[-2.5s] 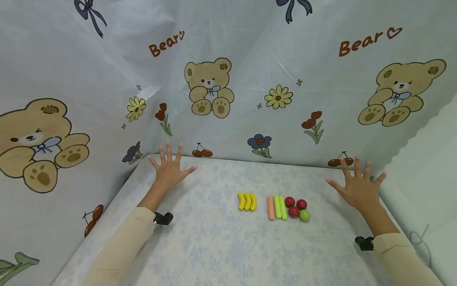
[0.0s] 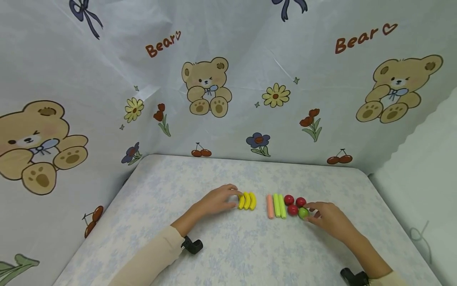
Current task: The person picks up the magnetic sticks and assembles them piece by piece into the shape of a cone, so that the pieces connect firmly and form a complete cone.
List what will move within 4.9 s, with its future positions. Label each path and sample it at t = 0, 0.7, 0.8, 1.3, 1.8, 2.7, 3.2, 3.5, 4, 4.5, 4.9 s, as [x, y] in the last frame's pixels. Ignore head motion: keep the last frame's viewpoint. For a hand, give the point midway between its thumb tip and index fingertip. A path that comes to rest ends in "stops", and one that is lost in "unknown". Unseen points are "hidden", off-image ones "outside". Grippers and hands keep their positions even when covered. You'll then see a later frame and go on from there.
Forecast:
curved yellow magnetic stick: [242, 201] [240, 205] [239, 208] [238, 215] [232, 212] [236, 214] [239, 214] [240, 217] [240, 228] [237, 235] [236, 237]
green magnetic ball: [303, 213] [303, 218] [303, 218] [305, 219] [302, 220] [267, 220] [255, 218] [254, 219] [255, 223] [253, 227] [251, 228]
left hand: [243, 201] [241, 206] [241, 209] [241, 217] [238, 215] [242, 217] [244, 217] [245, 219] [248, 226] [247, 231] [247, 232]
right hand: [309, 217] [306, 222] [306, 221] [308, 223] [304, 222] [270, 222] [257, 221] [256, 221] [257, 225] [255, 229] [253, 230]

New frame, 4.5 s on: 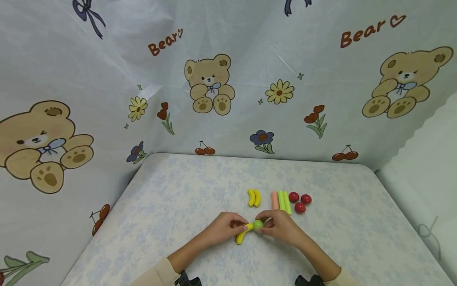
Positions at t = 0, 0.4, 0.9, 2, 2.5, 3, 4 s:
curved yellow magnetic stick: [258, 199] [258, 199] [258, 199] [258, 199] [257, 199] [258, 199] [262, 211]
right hand: [259, 227] [258, 228] [259, 224] [261, 194] [259, 194] [258, 196] [261, 207]

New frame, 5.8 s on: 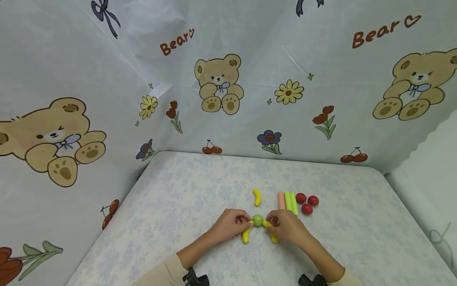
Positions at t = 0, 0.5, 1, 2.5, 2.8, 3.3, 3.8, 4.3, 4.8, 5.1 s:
curved yellow magnetic stick: [246, 233] [247, 233] [250, 240] [252, 246] stops
curved yellow magnetic stick: [271, 230] [271, 228] [270, 226] [263, 222] stops
green magnetic ball: [258, 220] [258, 220] [256, 223] [250, 227] stops
right hand: [270, 229] [276, 236] [274, 232] [273, 228] [273, 227] [290, 205] [318, 195] [318, 200] stops

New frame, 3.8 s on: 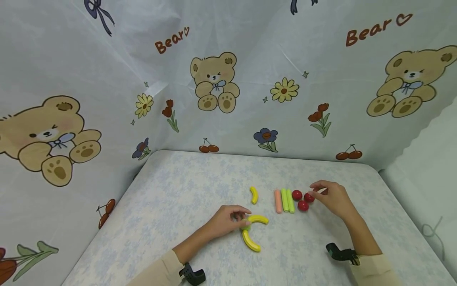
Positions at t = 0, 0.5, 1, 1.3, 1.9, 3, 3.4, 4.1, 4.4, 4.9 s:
curved yellow magnetic stick: [258, 218] [258, 218] [258, 218] [258, 218] [258, 218] [258, 218] [258, 218] [252, 220] [250, 220] [247, 221]
green magnetic ball: [246, 225] [245, 225] [244, 227] [244, 226] [245, 226] [244, 226] [244, 226] [242, 231] [241, 233] [240, 235]
red magnetic ball: [309, 197] [309, 198] [309, 199] [310, 195] [299, 199] [271, 222] [271, 222] [266, 219] [263, 218] [261, 218]
left hand: [253, 220] [248, 227] [247, 228] [247, 228] [247, 228] [247, 227] [248, 225] stops
right hand: [314, 192] [314, 197] [312, 200] [312, 197] [302, 202] [272, 225] [273, 225] [269, 221] [266, 220] [266, 212]

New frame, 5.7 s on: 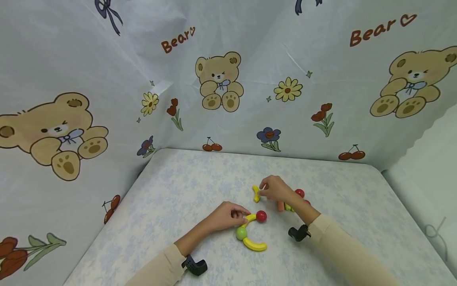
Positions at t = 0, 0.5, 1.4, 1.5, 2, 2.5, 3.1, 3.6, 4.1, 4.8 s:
curved yellow magnetic stick: [257, 193] [256, 193] [263, 194] [264, 194] [269, 203] [275, 214] [278, 222] [273, 224] stops
right hand: [262, 193] [259, 193] [263, 193] [264, 194] [268, 202] [275, 213] [276, 221] stops

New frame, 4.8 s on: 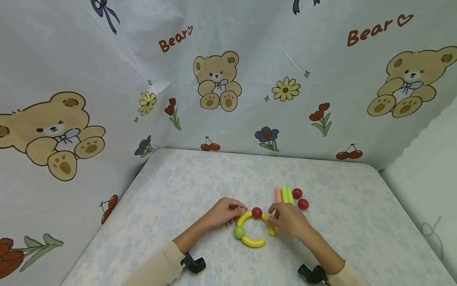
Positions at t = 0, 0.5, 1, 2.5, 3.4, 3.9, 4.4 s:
curved yellow magnetic stick: [253, 243] [253, 243] [251, 244] [269, 233] [270, 228] stops
curved yellow magnetic stick: [243, 218] [244, 218] [242, 220] [244, 242] [249, 246] stops
curved yellow magnetic stick: [269, 223] [269, 221] [271, 224] [250, 216] stops
green magnetic ball: [239, 232] [240, 233] [240, 233] [259, 247] [266, 245] stops
red magnetic ball: [257, 213] [257, 214] [259, 212] [238, 223] [238, 230] stops
left hand: [249, 212] [264, 208] [271, 220] [251, 215] stops
right hand: [271, 222] [266, 242] [255, 255] [267, 242] [267, 234] [293, 206] [306, 206]

